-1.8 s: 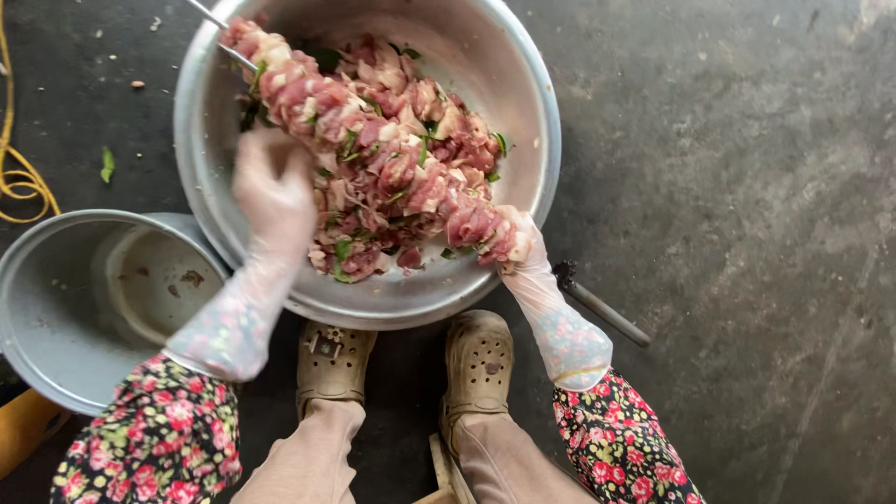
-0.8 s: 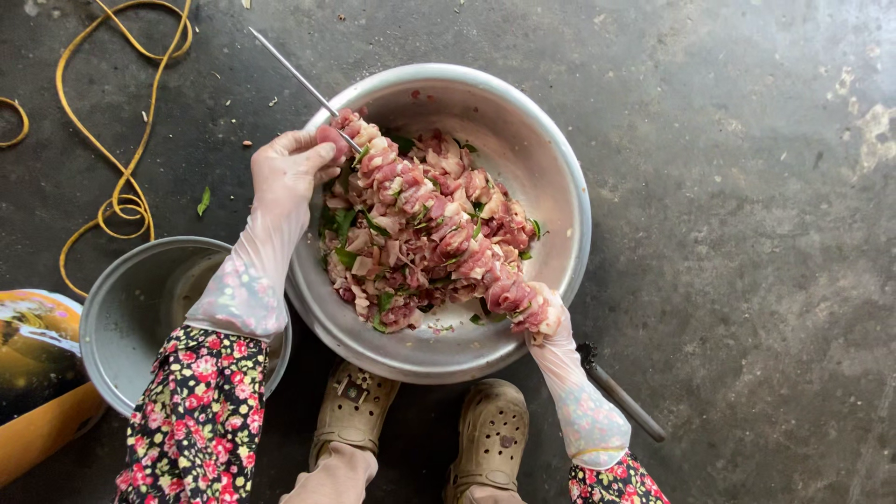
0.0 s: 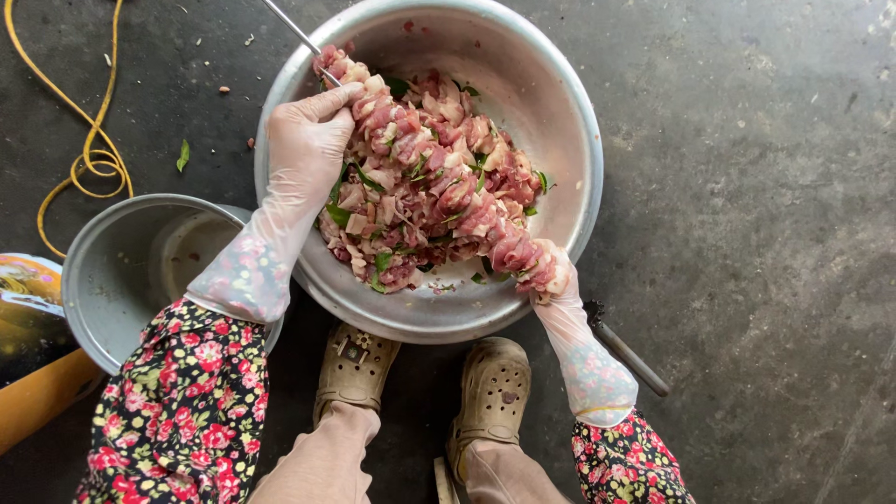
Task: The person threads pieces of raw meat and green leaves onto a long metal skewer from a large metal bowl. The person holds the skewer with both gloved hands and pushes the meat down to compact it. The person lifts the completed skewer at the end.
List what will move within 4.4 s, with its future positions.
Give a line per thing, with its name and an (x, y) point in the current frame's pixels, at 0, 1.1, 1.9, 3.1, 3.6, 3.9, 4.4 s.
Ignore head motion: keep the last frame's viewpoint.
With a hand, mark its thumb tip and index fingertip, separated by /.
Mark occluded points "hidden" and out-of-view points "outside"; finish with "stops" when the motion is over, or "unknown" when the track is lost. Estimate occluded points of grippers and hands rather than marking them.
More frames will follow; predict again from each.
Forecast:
pale fatty piece of raw meat: hidden (411, 232) (328, 123) (312, 86) (299, 77) (316, 95) (326, 79)
left hand: (350, 102)/(357, 80) (408, 234)/(417, 228) (325, 127)/(327, 116) (306, 88)/(318, 85) (293, 78)/(301, 71) (310, 89)/(315, 80) (315, 86)/(326, 62)

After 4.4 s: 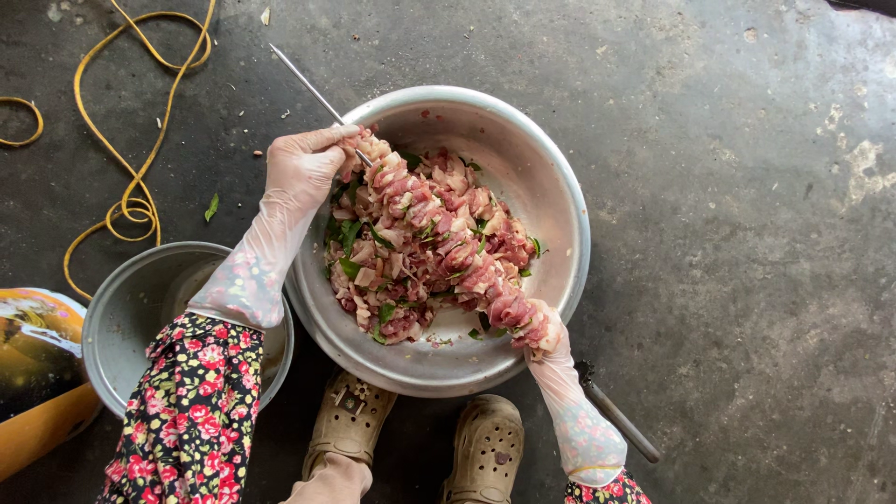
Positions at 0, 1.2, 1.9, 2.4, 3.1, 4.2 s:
pale fatty piece of raw meat: (356, 144) (364, 170) (357, 163) (365, 151) hidden hidden
left hand: (346, 149)/(357, 130) (346, 162)/(362, 165) (355, 160)/(356, 153) (365, 153)/(365, 134) (370, 137)/(378, 135) (428, 183)/(422, 176)
right hand: (535, 321)/(525, 307) (540, 313)/(528, 306) (539, 314)/(527, 306) (537, 314)/(525, 304) (527, 310)/(519, 301) (517, 315)/(514, 303)

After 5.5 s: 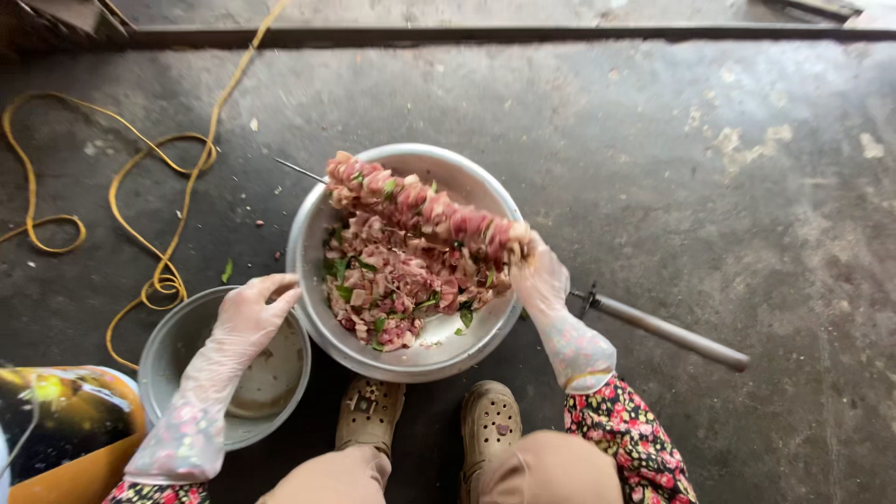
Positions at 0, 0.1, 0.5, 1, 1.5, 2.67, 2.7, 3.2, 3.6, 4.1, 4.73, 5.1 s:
long pronged metal skewer loaded with meat: (441, 227) (450, 227) (442, 282) (399, 380) (352, 390) (326, 404) (327, 400) (282, 375) (276, 412) (208, 450) hidden hidden
left hand: (299, 293)/(295, 278) (278, 302)/(276, 285) (211, 258)/(220, 246) (151, 179)/(171, 195) (111, 190)/(129, 203) (62, 243)/(82, 240) (64, 242)/(83, 240) (68, 247)/(75, 253) (0, 256)/(9, 264) outside (241, 112)/(251, 94) (413, 212)/(405, 192)
right hand: (512, 246)/(517, 239) (527, 230)/(536, 227) (579, 222)/(586, 212) (553, 180)/(562, 159) (488, 148)/(506, 111) (502, 79)/(504, 63) (500, 81)/(503, 60) (467, 99)/(467, 66) (471, 73)/(462, 42) (481, 39)/outside (434, 168)/(430, 138) (438, 201)/(435, 188)

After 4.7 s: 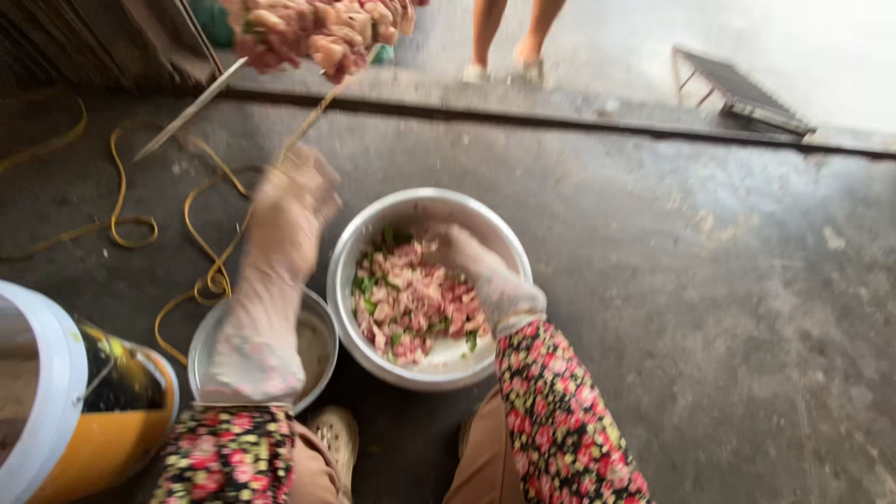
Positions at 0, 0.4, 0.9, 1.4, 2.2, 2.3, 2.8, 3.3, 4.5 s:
left hand: (301, 176)/(309, 169) (411, 286)/(407, 273) (403, 279)/(397, 277) (411, 275)/(403, 272) (407, 273)/(400, 272) (407, 275)/(398, 272) (405, 272)/(396, 268) (405, 270)/(395, 270) (397, 269)/(388, 260)
right hand: (432, 247)/(430, 227) (433, 277)/(432, 268) (438, 272)/(435, 267) (435, 274)/(435, 271) (435, 272)/(433, 269) (432, 273)/(431, 268) (427, 273)/(427, 269) (426, 275)/(426, 270) (442, 270)/(437, 252)

